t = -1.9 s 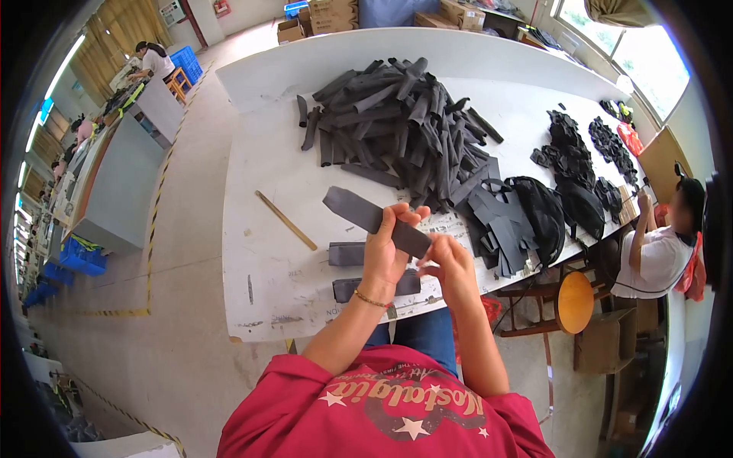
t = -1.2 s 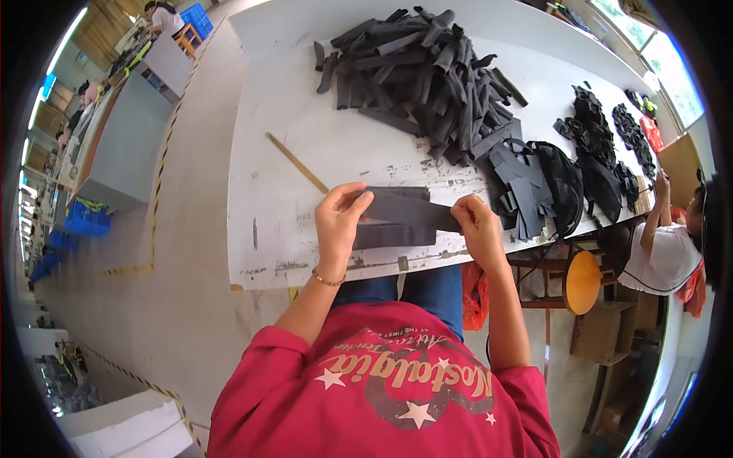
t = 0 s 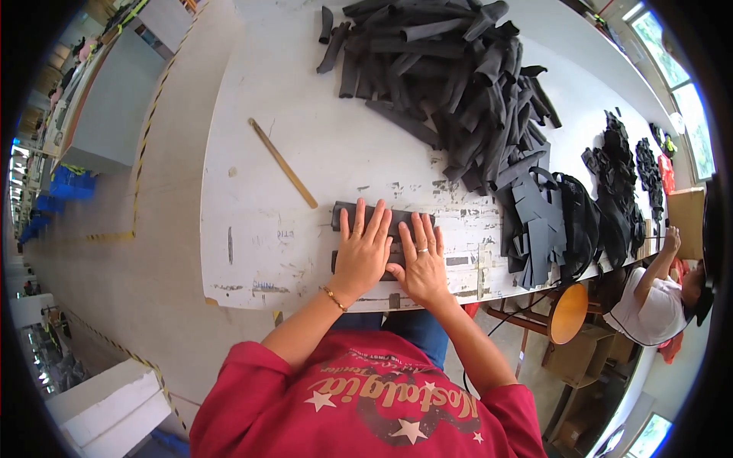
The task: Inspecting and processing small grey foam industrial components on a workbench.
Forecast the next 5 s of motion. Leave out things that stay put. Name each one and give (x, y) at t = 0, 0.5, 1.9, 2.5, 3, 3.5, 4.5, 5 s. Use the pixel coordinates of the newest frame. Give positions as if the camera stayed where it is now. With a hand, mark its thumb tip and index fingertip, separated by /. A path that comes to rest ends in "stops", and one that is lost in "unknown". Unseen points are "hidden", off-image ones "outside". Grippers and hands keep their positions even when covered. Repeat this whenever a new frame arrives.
grey fabric sleeve: hidden hidden (340, 128) (450, 205) (533, 194) (481, 228) (430, 258) (442, 226)
grey fabric sleeve: hidden hidden (356, 84) (431, 163) stops
left hand: (391, 241)/(387, 211) (395, 245)/(390, 216) (341, 132)/(343, 119) (434, 219)/(446, 207) (456, 234)/(468, 235) (469, 242)/(470, 237) (428, 260)/(440, 261) (443, 239)/(447, 220)
right hand: (385, 267)/(405, 223) (433, 255)/(447, 224) (461, 198)/(446, 181) (471, 209)/(473, 189) (553, 241)/(558, 236) (525, 264)/(531, 243) (523, 342)/(525, 348) (536, 252)/(548, 248)

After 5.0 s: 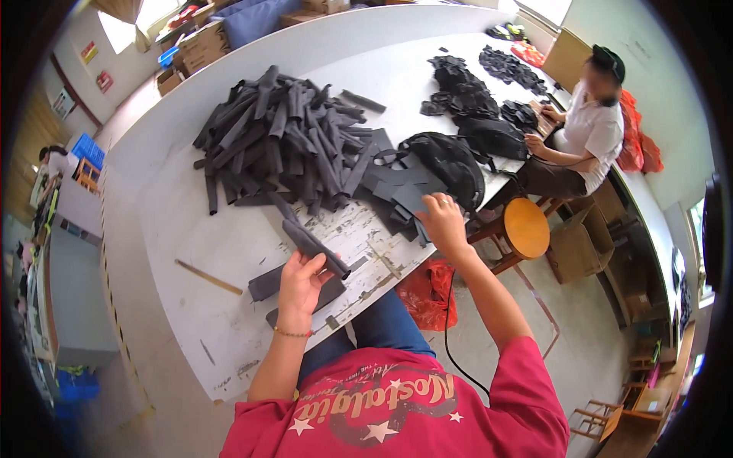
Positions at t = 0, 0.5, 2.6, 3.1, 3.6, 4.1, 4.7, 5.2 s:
grey fabric sleeve: (315, 248) (296, 241) (277, 254) (271, 253) (271, 253) (275, 255) (289, 258) (292, 255)
flat dark insert strip: hidden (425, 208) (328, 265) hidden hidden hidden hidden hidden
left hand: (320, 256)/(318, 242) (301, 239)/(302, 232) (298, 240)/(315, 229) (278, 246)/(294, 231) (277, 242)/(294, 227) (263, 245)/(276, 224) (245, 254)/(257, 247) (244, 249)/(258, 244)
right hand: (421, 212)/(427, 200) (424, 206)/(426, 201) (336, 273)/(334, 262) (326, 268)/(327, 264) (318, 269)/(320, 262) (319, 248)/(323, 242) (329, 248)/(333, 243) (336, 233)/(329, 235)

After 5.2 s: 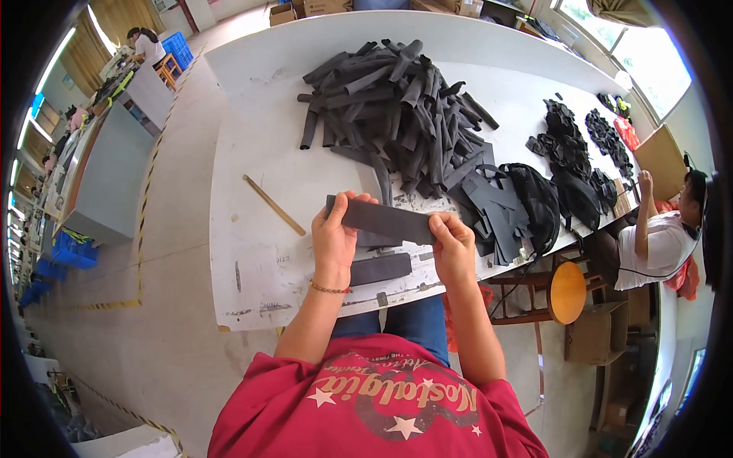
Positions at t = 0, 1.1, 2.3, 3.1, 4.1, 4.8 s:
grey fabric sleeve: (383, 220) (364, 238) stops
grey fabric sleeve: (383, 180) (383, 180) (390, 191) (454, 175) (386, 180) (360, 187)
flat dark insert strip: hidden hidden (480, 220) (478, 223) (449, 218) (430, 229)
left hand: (342, 193)/(355, 195) (351, 194)/(346, 197) (347, 176)/(357, 177) (401, 179)/(407, 170) (407, 192)/(397, 170) (409, 189)/(426, 188)
right hand: (435, 218)/(426, 217) (448, 218)/(454, 220) (473, 225)/(476, 224) (469, 231)/(478, 210) (434, 223)/(442, 198) (425, 237)/(429, 230)

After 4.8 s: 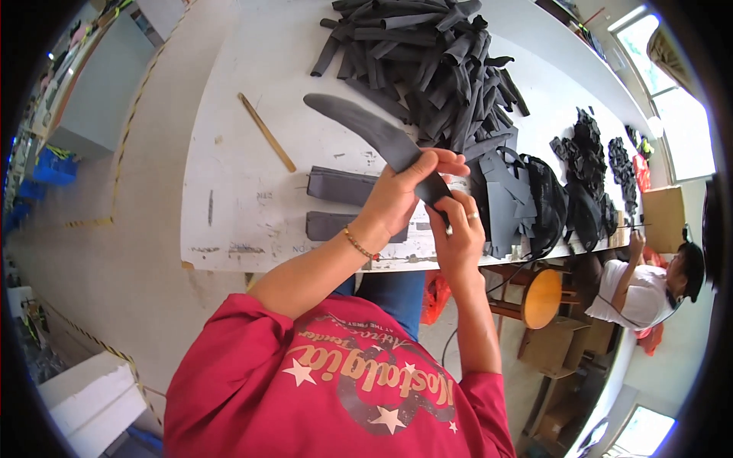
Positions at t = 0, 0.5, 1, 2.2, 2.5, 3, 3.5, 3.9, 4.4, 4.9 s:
grey fabric sleeve: (384, 137) (391, 126) (392, 148) (395, 169) (372, 203) (353, 233) (358, 227) stops
grey fabric sleeve: (380, 100) (380, 100) (380, 100) (380, 100) (380, 100) (380, 100) (380, 100) (380, 100) (369, 118) (410, 169)
flat dark insert strip: hidden hidden hidden hidden hidden hidden hidden hidden (486, 207) (516, 201)
left hand: (432, 152)/(450, 156) (421, 121)/(443, 122) (431, 153)/(451, 163) (355, 133)/(371, 129) (314, 166)/(319, 163) (273, 200)/(280, 193) (340, 235)/(337, 232) (380, 106)/(385, 102) (372, 108)/(368, 106) (414, 157)/(412, 153)
right hand: (432, 210)/(439, 203) (453, 205)/(461, 200) (441, 197)/(447, 195) (447, 181)/(443, 185) (430, 203)/(429, 205) (407, 223)/(404, 228) (391, 226)/(407, 216) (486, 217)/(503, 212) (482, 216)/(483, 214) (489, 186)/(505, 164)

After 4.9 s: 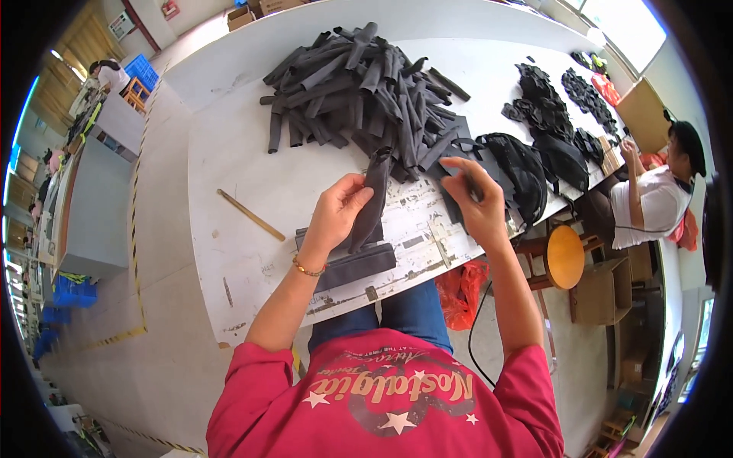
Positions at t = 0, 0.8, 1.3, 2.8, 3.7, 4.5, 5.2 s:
grey fabric sleeve: (371, 200) (385, 216) (379, 188) (348, 197) (338, 197) (341, 194) (333, 188)
flat dark insert strip: (472, 187) (433, 208) (414, 251) (414, 221) (388, 231) hidden hidden
left hand: (370, 189)/(370, 186) (368, 212)/(369, 208) (375, 183)/(387, 193) (352, 191)/(357, 181) (376, 195)/(392, 189) (341, 172)/(357, 161) (351, 178)/(369, 164)
right hand: (443, 185)/(447, 159) (410, 210)/(415, 208) (409, 247)/(399, 235) (402, 226)/(405, 210) (381, 234)/(384, 217) (404, 228)/(405, 219) (397, 215)/(399, 210)

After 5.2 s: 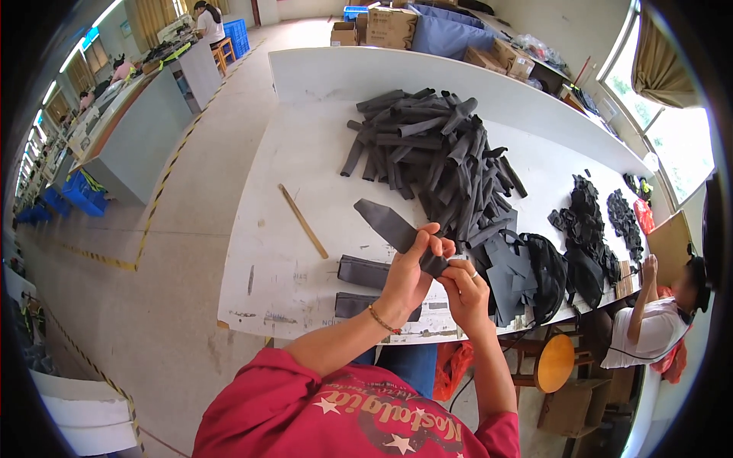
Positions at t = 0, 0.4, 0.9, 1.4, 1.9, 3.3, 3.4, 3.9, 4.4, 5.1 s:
grey fabric sleeve: (400, 234) (392, 237) (365, 224) (391, 243) (394, 251) (380, 271) stops
grey fabric sleeve: (353, 157) (353, 157) (353, 157) (353, 157) (353, 157) (353, 157) (353, 157) (353, 157) (352, 159) (374, 205)
flat dark insert strip: hidden hidden hidden hidden hidden hidden hidden hidden (495, 292) (463, 274)
left hand: (420, 231)/(437, 226) (417, 241)/(433, 237) (373, 212)/(389, 203) (355, 215)/(366, 209) (355, 219)/(364, 220) (375, 284)/(387, 256) (377, 283)/(387, 257) (375, 275)/(384, 257) (348, 156)/(337, 151) (373, 201)/(379, 202)
right hand: (441, 276)/(446, 273) (429, 278)/(432, 275) (453, 270)/(457, 274) (436, 259)/(437, 260) (432, 262)/(431, 260) (404, 273)/(404, 261) (402, 275)/(401, 262) (409, 263)/(416, 245) (496, 306)/(502, 292) (454, 286)/(469, 261)

